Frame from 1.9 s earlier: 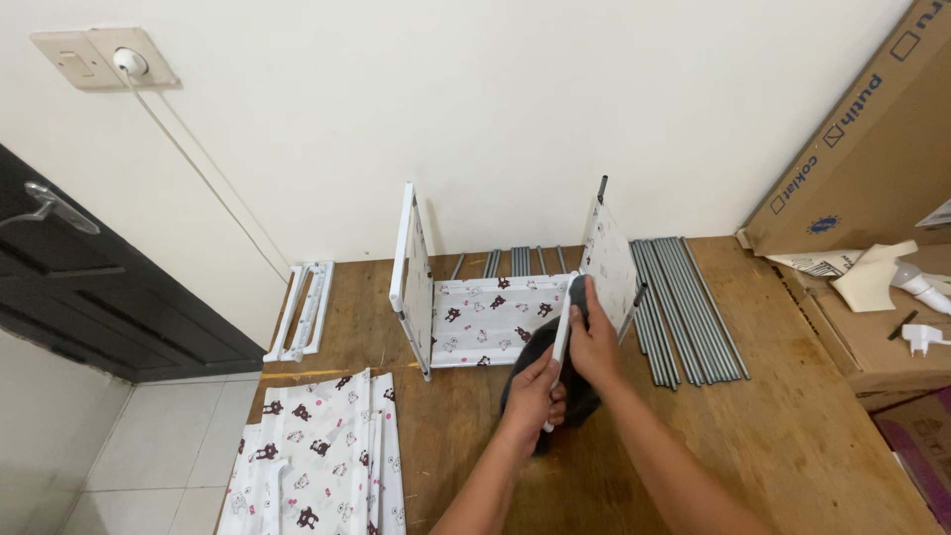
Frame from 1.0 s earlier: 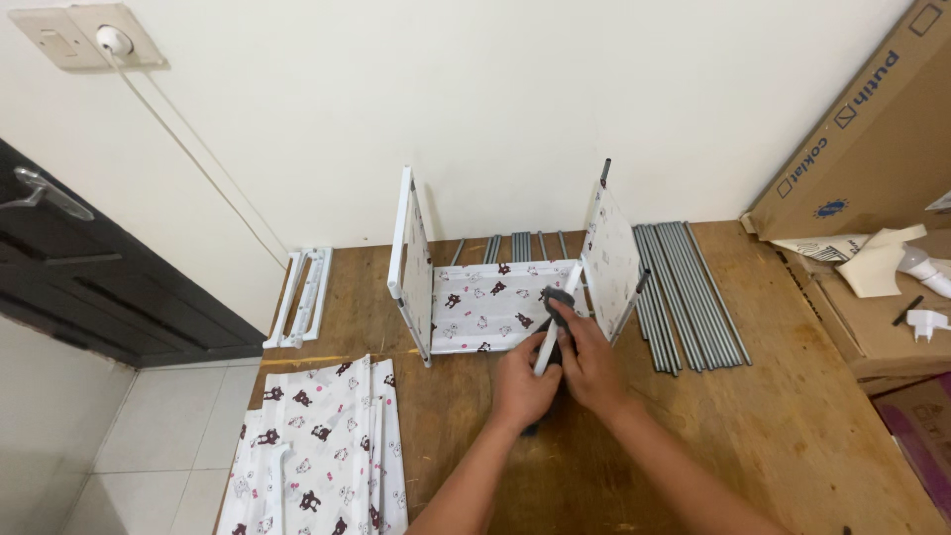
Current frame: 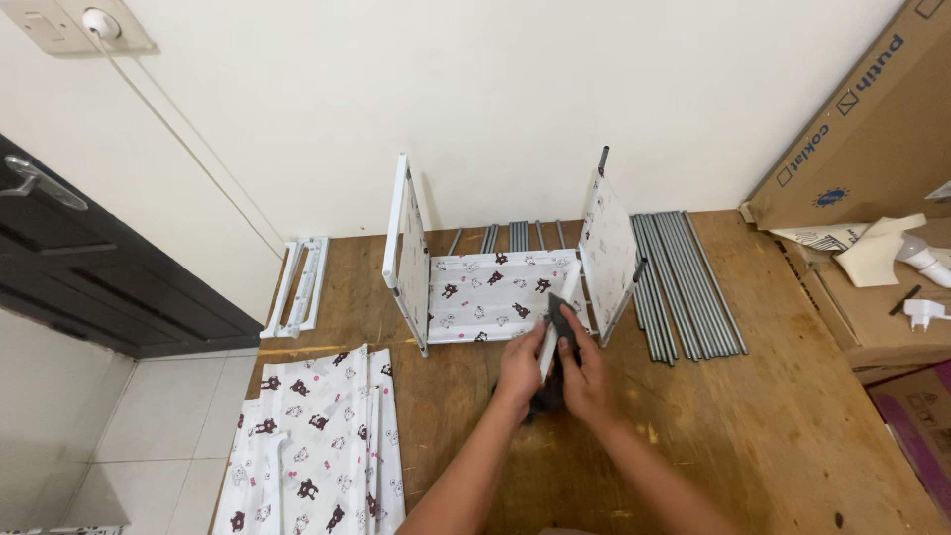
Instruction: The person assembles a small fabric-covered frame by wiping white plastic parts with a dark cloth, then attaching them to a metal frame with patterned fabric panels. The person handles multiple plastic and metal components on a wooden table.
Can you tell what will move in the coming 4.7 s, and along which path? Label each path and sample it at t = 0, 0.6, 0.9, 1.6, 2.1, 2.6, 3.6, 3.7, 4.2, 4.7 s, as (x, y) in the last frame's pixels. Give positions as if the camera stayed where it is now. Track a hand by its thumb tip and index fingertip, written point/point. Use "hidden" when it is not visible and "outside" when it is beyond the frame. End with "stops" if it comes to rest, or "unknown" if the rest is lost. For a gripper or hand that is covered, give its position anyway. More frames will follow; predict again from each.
white plastic connector bar: (556, 324) (548, 297) (557, 282) (528, 285) (524, 287) (515, 291) (507, 273) (512, 266) (540, 251) (552, 255)
dark cloth: (550, 364) (543, 375) (542, 374) (535, 381) (539, 384) (539, 390) (555, 380) (555, 381) (558, 382) (558, 391)
left hand: (541, 329)/(553, 335) (523, 307)/(551, 310) (538, 299)/(558, 308) (524, 308)/(532, 319) (519, 303)/(529, 307) (521, 309)/(530, 321) (528, 303)/(535, 321) (540, 306)/(543, 321) (559, 308)/(562, 314) (556, 310)/(555, 313)
right hand: (560, 340)/(560, 306) (557, 344)/(555, 310) (566, 346)/(562, 320) (546, 350)/(540, 322) (549, 354)/(542, 327) (549, 354)/(542, 326) (589, 351)/(581, 309) (589, 352)/(578, 312) (595, 319)/(567, 314) (570, 324)/(561, 325)

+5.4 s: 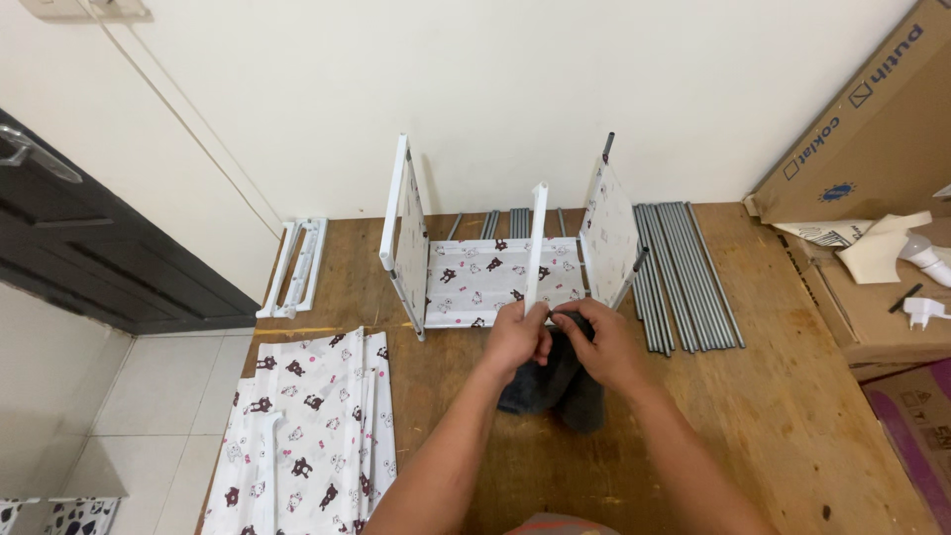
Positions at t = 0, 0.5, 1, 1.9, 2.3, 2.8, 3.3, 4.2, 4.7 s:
white plastic connector bar: (535, 259) (547, 249) (575, 259) (496, 265) (506, 263) (514, 262) (532, 272) (521, 268) (509, 279)
dark cloth: (556, 379) (551, 379) (558, 379) (543, 383) (541, 386) (547, 389) (549, 408) (565, 379) (564, 395)
left hand: (546, 303)/(548, 324) (554, 315)/(556, 309) (551, 313)/(549, 314) (498, 282)/(518, 307) (509, 286)/(526, 310) (519, 288)/(532, 312) (539, 308)/(546, 319) (530, 286)/(545, 296) (521, 299)/(533, 311)
right hand: (561, 320)/(561, 313) (569, 311)/(557, 326) (560, 318)/(553, 319) (547, 342)/(549, 334) (540, 347)/(541, 335) (538, 351)/(543, 337) (542, 358)/(538, 357) (551, 317)/(553, 321) (538, 350)/(542, 344)

